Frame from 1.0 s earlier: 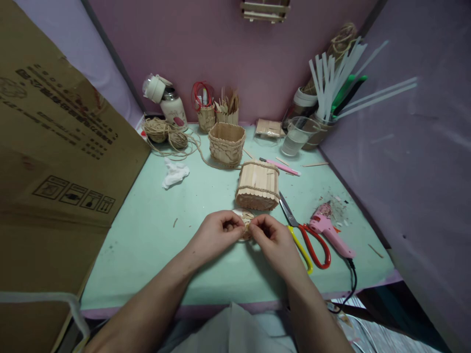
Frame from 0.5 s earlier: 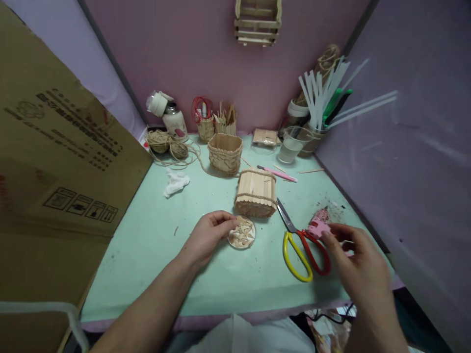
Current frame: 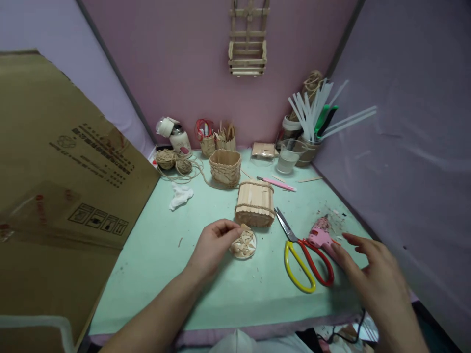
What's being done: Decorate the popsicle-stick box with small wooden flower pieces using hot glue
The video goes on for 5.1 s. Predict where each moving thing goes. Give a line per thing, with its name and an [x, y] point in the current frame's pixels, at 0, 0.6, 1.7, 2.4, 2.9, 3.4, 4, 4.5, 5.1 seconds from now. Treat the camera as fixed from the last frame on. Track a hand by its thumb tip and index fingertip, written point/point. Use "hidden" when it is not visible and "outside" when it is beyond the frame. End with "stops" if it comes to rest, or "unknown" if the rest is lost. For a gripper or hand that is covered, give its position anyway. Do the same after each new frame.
pink hot glue gun: [322, 238] [322, 238] [323, 239] [355, 241] [325, 269] [319, 268] [318, 270] [332, 271] [324, 234]
small wooden petal piece: [244, 228] [264, 245] hidden hidden [256, 257] [256, 258] [257, 259] [255, 252] [253, 201]
left hand: [246, 230]/[241, 233] [262, 247]/[261, 248] [239, 255]/[255, 253] [240, 252]/[250, 252] [248, 256]/[253, 257] [249, 257]/[253, 257] [250, 259]/[255, 260] [247, 252]/[253, 253] [254, 201]/[248, 206]
right hand: [328, 243]/[335, 239] [273, 244]/[274, 253] [330, 241]/[336, 236] [350, 250]/[337, 252] [332, 278]/[317, 287] [324, 275]/[316, 290] [321, 278]/[314, 292] [344, 278]/[328, 290] [325, 239]/[334, 235]

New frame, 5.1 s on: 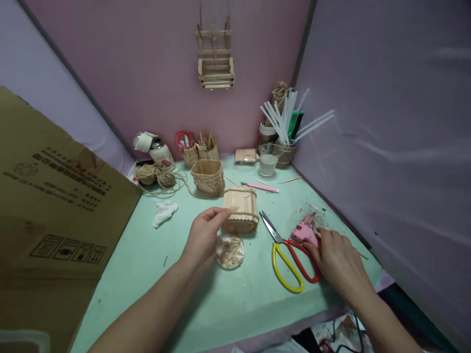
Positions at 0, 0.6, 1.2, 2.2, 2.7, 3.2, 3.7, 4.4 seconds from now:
small wooden petal piece: [233, 210] [241, 199] [235, 201] [235, 195] [238, 196] stops
left hand: [234, 210]/[229, 215] [241, 199]/[235, 207] [235, 199]/[233, 204] [232, 199]/[228, 194] [237, 199]/[236, 194] [235, 199]/[234, 199] [237, 196]/[235, 202] [237, 195]/[235, 202]
right hand: [309, 238]/[317, 232] [247, 196]/[246, 196] [242, 196]/[243, 200] [242, 192]/[242, 197] [244, 193]/[244, 198] [268, 191]/[266, 190] [290, 199]/[287, 197] [307, 206]/[301, 203]

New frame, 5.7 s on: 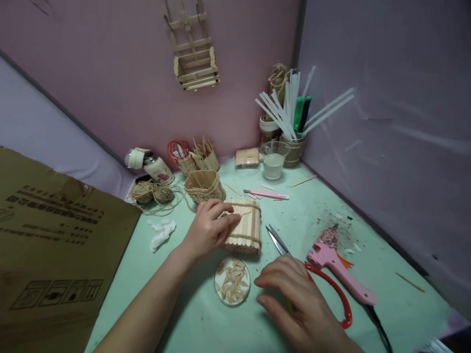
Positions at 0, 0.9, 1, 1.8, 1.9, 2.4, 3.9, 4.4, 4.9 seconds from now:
left hand: [230, 219]/[241, 218] [231, 219]/[241, 219] [231, 219]/[242, 218] [232, 222]/[242, 217] [232, 222]/[240, 213] [211, 253]/[211, 264] [222, 272]/[228, 272] [225, 272]/[228, 269] [220, 265]/[220, 268]
right hand: [261, 292]/[259, 291] [260, 291]/[259, 289] [259, 291]/[259, 290] [261, 292]/[259, 292] [262, 295]/[259, 294] [247, 322]/[242, 323] [235, 277]/[234, 281] [229, 274]/[222, 275] [239, 274]/[238, 277]

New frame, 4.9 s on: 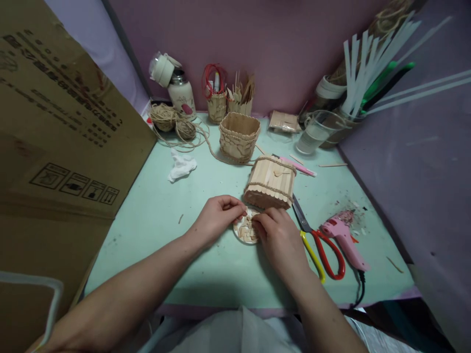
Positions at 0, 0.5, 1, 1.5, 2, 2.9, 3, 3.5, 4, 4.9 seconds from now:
small wooden petal piece: [246, 210] [249, 215] [252, 216] [252, 217] [252, 217] [247, 210] [247, 210] [246, 208] [250, 214] [252, 215]
left hand: [248, 208]/[245, 210] [253, 211]/[248, 214] [253, 213]/[249, 216] [256, 215]/[251, 218] [258, 215]/[251, 219] [249, 206]/[246, 210] [249, 206]/[245, 210] [247, 205]/[244, 208] [251, 210]/[248, 213] [257, 211]/[252, 216]
right hand: [257, 220]/[254, 223] [259, 218]/[259, 223] [256, 213]/[258, 220] [257, 213]/[259, 220] [257, 213]/[260, 221] [268, 220]/[263, 221] [267, 220]/[262, 221] [256, 217]/[254, 220] [257, 214]/[258, 218] [256, 212]/[257, 219]

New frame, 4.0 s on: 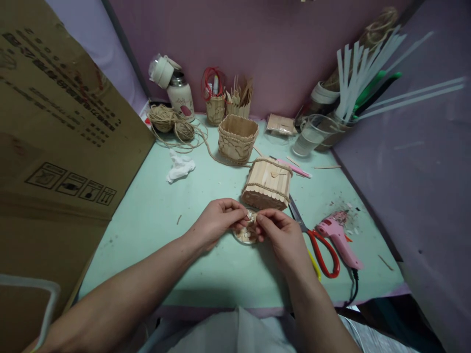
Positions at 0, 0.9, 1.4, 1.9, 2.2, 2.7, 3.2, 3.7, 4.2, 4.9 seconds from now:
small wooden petal piece: [249, 214] [251, 215] [251, 215] [251, 215] [250, 215] [245, 207] [242, 204] [241, 203] [241, 204] [248, 214]
left hand: [249, 211]/[246, 214] [255, 212]/[250, 216] [256, 212]/[249, 216] [255, 211]/[249, 215] [254, 212]/[249, 216] [248, 206]/[245, 209] [243, 202]/[242, 205] [243, 201]/[241, 203] [243, 202]/[241, 205] [250, 213]/[248, 216]
right hand: [256, 214]/[256, 218] [254, 212]/[256, 219] [254, 213]/[256, 220] [255, 214]/[256, 220] [254, 213]/[256, 220] [262, 214]/[261, 220] [261, 224]/[258, 226] [250, 224]/[245, 225] [249, 222]/[245, 225] [253, 216]/[255, 217]

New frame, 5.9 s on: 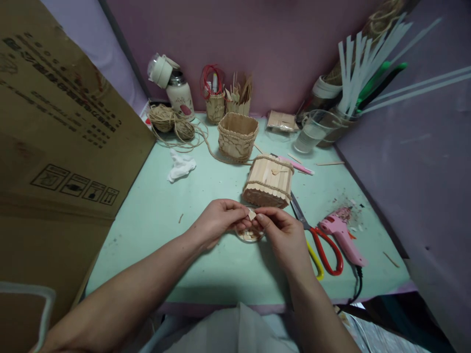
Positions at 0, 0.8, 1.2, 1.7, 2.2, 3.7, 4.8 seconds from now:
small wooden petal piece: [250, 213] [251, 213] [251, 214] [245, 208] [246, 209] [241, 204] hidden
small wooden petal piece: [253, 216] [254, 216] [253, 217] [263, 214] hidden hidden hidden
left hand: [256, 209]/[251, 214] [252, 213]/[251, 216] [252, 212]/[251, 216] [246, 205]/[244, 208] [248, 206]/[245, 209] [242, 205]/[241, 205] [242, 211]/[243, 210]
right hand: [257, 214]/[255, 212] [256, 214]/[256, 213] [257, 215]/[256, 213] [267, 215]/[264, 213] [255, 226]/[252, 229] [270, 211]/[270, 212] [273, 225]/[273, 226]

